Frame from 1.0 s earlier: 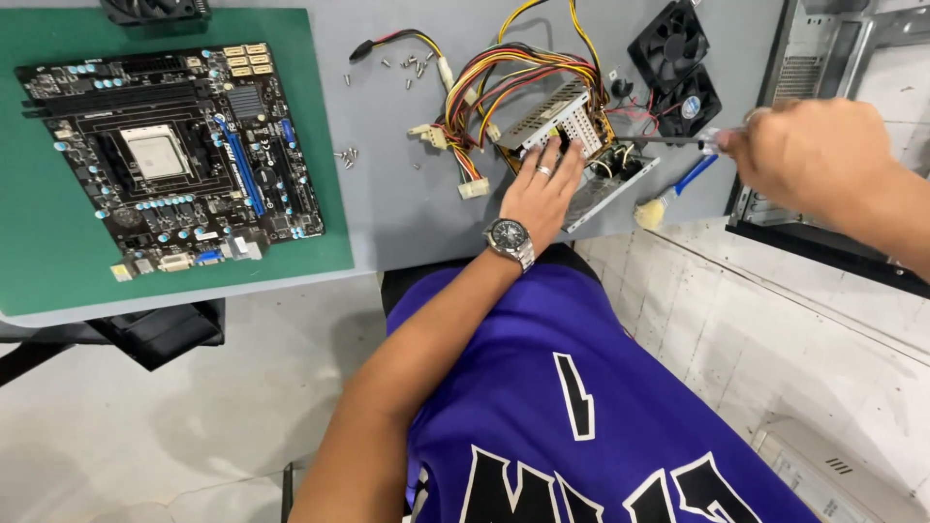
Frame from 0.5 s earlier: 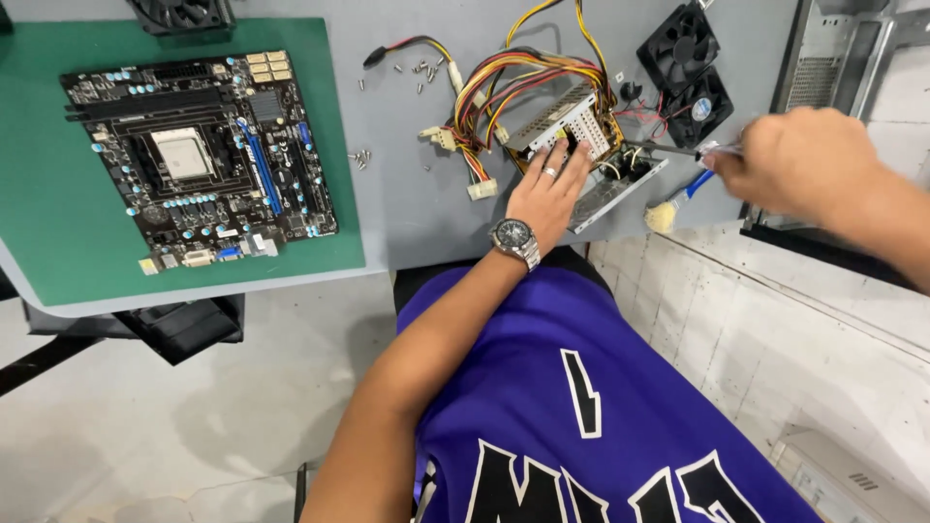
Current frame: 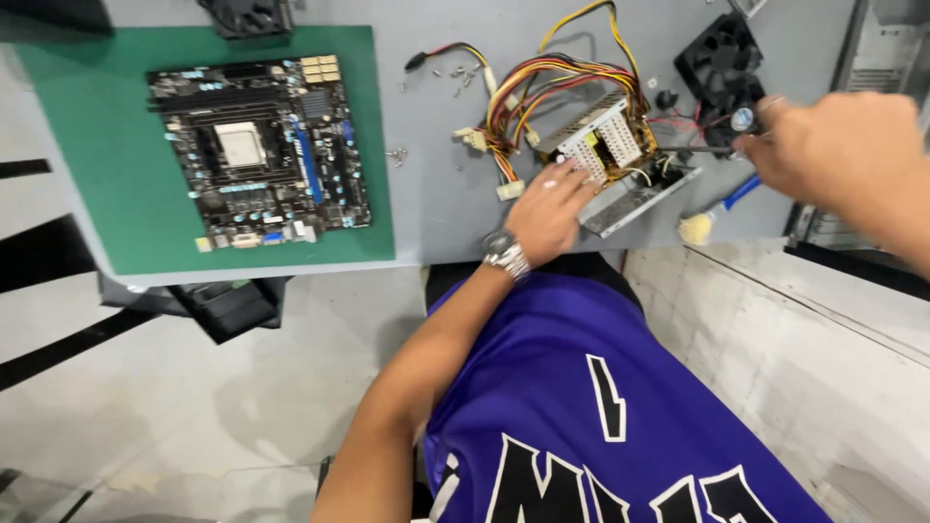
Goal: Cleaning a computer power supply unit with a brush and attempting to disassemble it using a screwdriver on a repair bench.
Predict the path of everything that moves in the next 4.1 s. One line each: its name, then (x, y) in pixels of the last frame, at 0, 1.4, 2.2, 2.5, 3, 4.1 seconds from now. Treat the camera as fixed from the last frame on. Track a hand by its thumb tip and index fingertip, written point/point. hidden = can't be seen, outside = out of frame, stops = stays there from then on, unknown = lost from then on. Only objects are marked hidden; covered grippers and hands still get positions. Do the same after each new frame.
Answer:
screwdriver with black and clear handle: (731, 150) (756, 149) (754, 154) (756, 153) (765, 157) (787, 246)
small metal screw: hidden hidden (465, 172) (476, 174) (508, 185) (591, 206)
left hand: (571, 217)/(597, 183) (454, 173)/(453, 169) (464, 178)/(460, 167) (477, 183)/(470, 168) (503, 195)/(505, 180) (590, 215)/(592, 199)
right hand: (739, 144)/(783, 117) (790, 141)/(781, 116) (778, 167)/(759, 133) (793, 172)/(757, 136) (801, 182)/(807, 144) (858, 276)/(855, 233)

